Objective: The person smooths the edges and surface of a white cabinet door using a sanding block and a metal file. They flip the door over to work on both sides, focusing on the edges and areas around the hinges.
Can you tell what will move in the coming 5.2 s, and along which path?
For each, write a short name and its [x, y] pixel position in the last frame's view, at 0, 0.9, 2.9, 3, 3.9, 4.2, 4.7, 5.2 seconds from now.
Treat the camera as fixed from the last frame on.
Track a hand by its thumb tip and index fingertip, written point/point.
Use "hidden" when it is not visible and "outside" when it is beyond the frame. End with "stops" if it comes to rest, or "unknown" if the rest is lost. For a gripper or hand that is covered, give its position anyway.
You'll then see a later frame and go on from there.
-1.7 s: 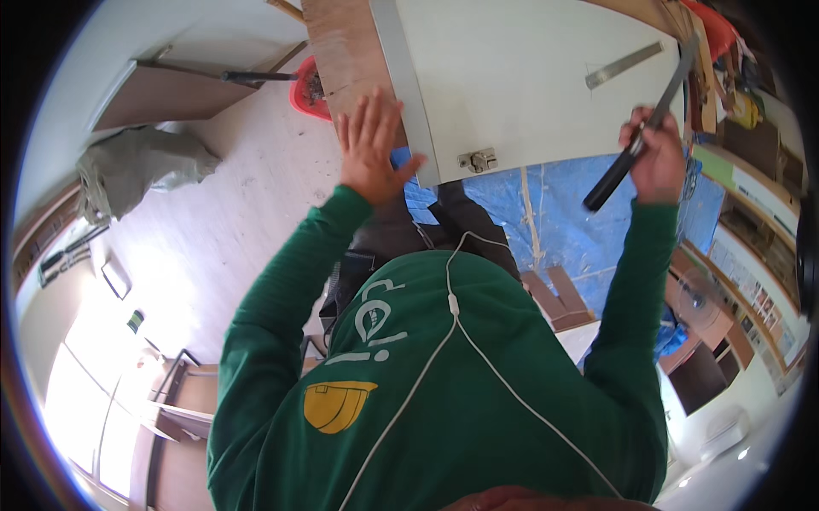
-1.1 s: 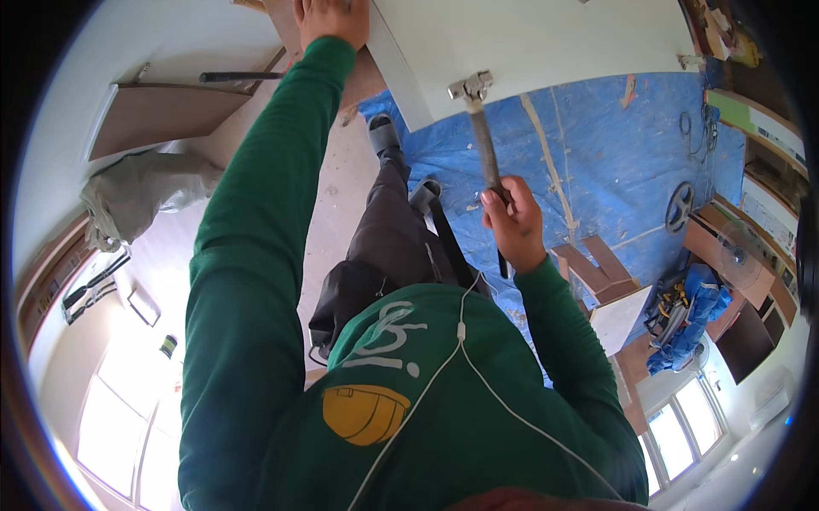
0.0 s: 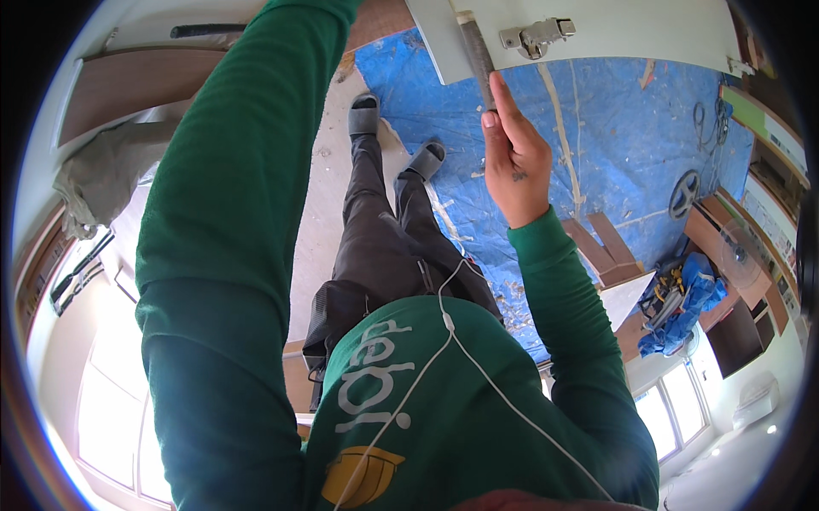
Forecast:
metal file with black handle: [482, 66] [490, 62] [494, 84] [492, 81] [502, 78] [459, 105] [536, 210] [518, 203]
left hand: outside outside outside outside outside outside [448, 86]/[482, 54] [437, 92]/[483, 70]
right hand: [488, 118]/[495, 75] [493, 113]/[503, 69] [494, 132]/[501, 91] [494, 131]/[500, 89] [500, 124]/[509, 81] [481, 148]/[484, 105] [525, 200]/[532, 179] [507, 203]/[516, 183]

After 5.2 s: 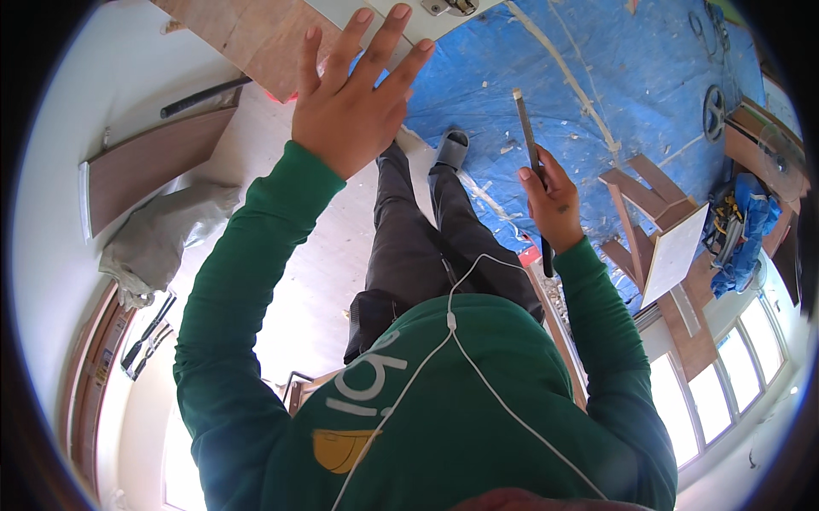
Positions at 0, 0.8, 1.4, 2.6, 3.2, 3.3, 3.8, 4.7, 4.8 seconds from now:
metal file with black handle: [534, 166] [452, 67] [428, 68] [583, 201] [585, 235] [587, 245] [594, 248] [598, 198] [610, 179]
left hand: [400, 84]/[431, 47] outside outside [490, 10]/outside [409, 40]/outside [430, 30]/outside [421, 35]/outside [469, 101]/[504, 49] [491, 84]/[522, 28]
right hand: [521, 169]/[526, 145] [482, 113]/[476, 67] [470, 110]/[457, 64] [571, 213]/[576, 188] [576, 242]/[579, 222] [576, 249]/[579, 232] [579, 247]/[585, 230] [580, 203]/[584, 188] [592, 188]/[594, 174]

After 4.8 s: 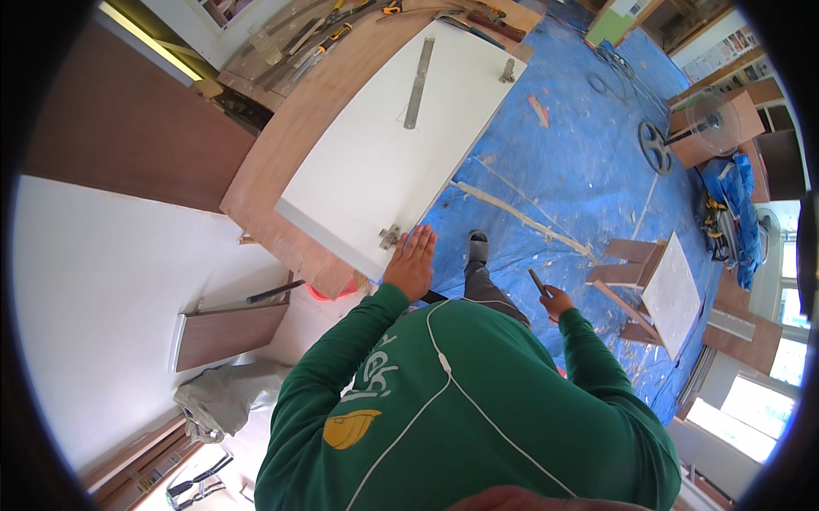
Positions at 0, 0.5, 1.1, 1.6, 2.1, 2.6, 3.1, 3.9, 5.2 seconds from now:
metal file with black handle: [540, 285] [583, 225] [572, 186] [549, 81] [469, 24] [450, 19] [464, 22] [494, 31] hidden
dark gray sanding block: hidden hidden hidden hidden hidden hidden [442, 27] [545, 102] [425, 235]
left hand: [431, 269]/[432, 233] [441, 224]/[431, 187] [466, 191]/[464, 155] [436, 236]/[431, 207] [475, 199]/[453, 172] [478, 198]/[457, 175] [455, 237]/[419, 227] [413, 300]/[391, 274] [372, 167]/[356, 145]
right hand: [541, 298]/[543, 287] [577, 240]/[578, 235] [569, 208]/[569, 203] [544, 100]/[545, 91] [476, 39]/[467, 30] [459, 28]/[450, 21] [450, 28]/[444, 22] [552, 108]/[538, 98] [423, 255]/[425, 229]

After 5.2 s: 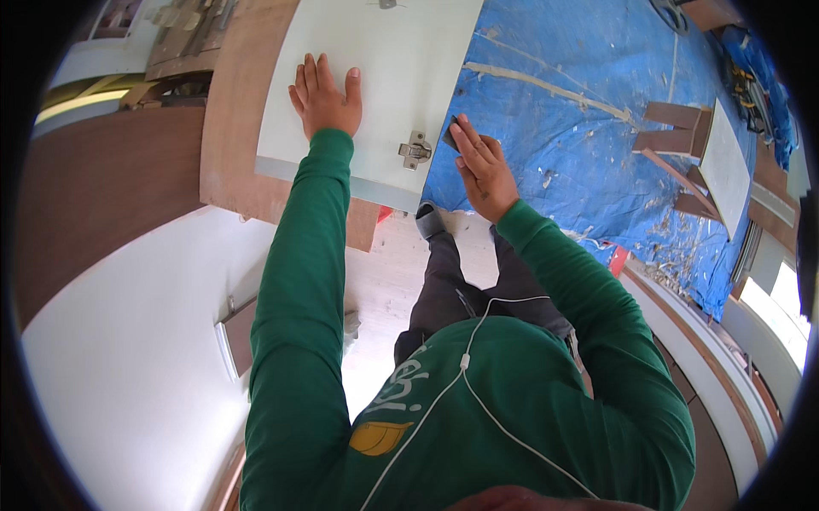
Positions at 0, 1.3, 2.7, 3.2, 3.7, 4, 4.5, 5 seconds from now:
dark gray sanding block: [454, 134] [431, 140] [423, 180] [424, 201] [411, 203] [426, 119] [458, 151] [437, 184]
right hand: [460, 160]/[453, 127] [451, 158]/[420, 132] [451, 201]/[414, 184] [447, 199]/[420, 175] [432, 205]/[404, 188] [437, 162]/[416, 128] [444, 160]/[462, 135] [409, 194]/[448, 162]

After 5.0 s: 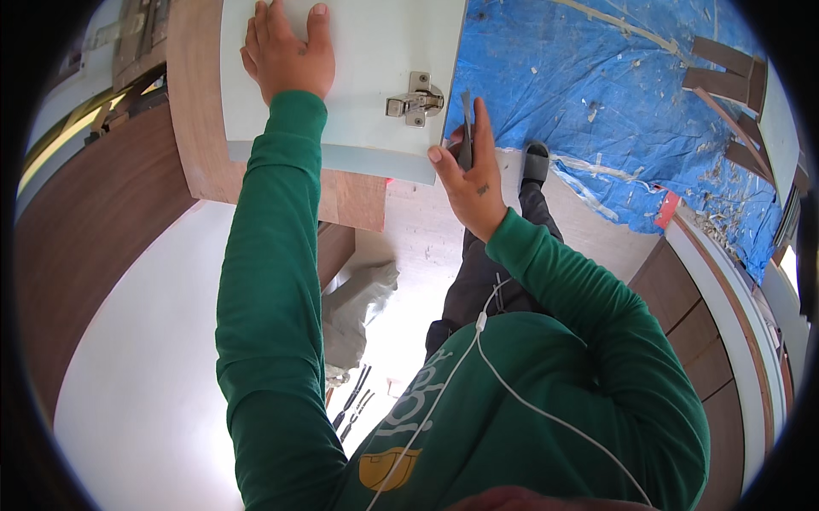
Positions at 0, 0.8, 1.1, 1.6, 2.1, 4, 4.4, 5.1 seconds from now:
dark gray sanding block: [466, 134] [466, 119] [477, 121] [441, 132] [435, 172] [451, 146] [462, 148] outside
right hand: [428, 153]/[478, 104] [423, 140]/[482, 90] [459, 152]/[479, 104] [438, 157]/[424, 129] [447, 176]/[418, 164] [439, 169]/[486, 113] [458, 180]/[446, 146] [456, 27]/outside

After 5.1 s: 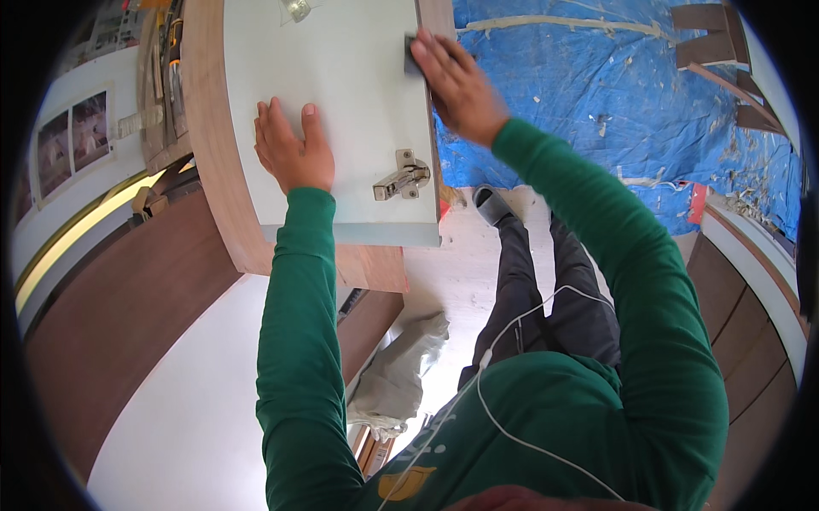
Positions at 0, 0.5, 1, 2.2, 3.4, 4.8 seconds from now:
dark gray sanding block: [415, 55] [413, 69] [413, 42] outside [426, 26] outside
left hand: [310, 107]/[274, 99] [310, 108]/[275, 99] [313, 110]/[275, 101] outside outside outside
right hand: [435, 89]/[410, 46] [461, 91]/[404, 71] [464, 62]/[403, 42] outside [447, 30]/[393, 11] outside

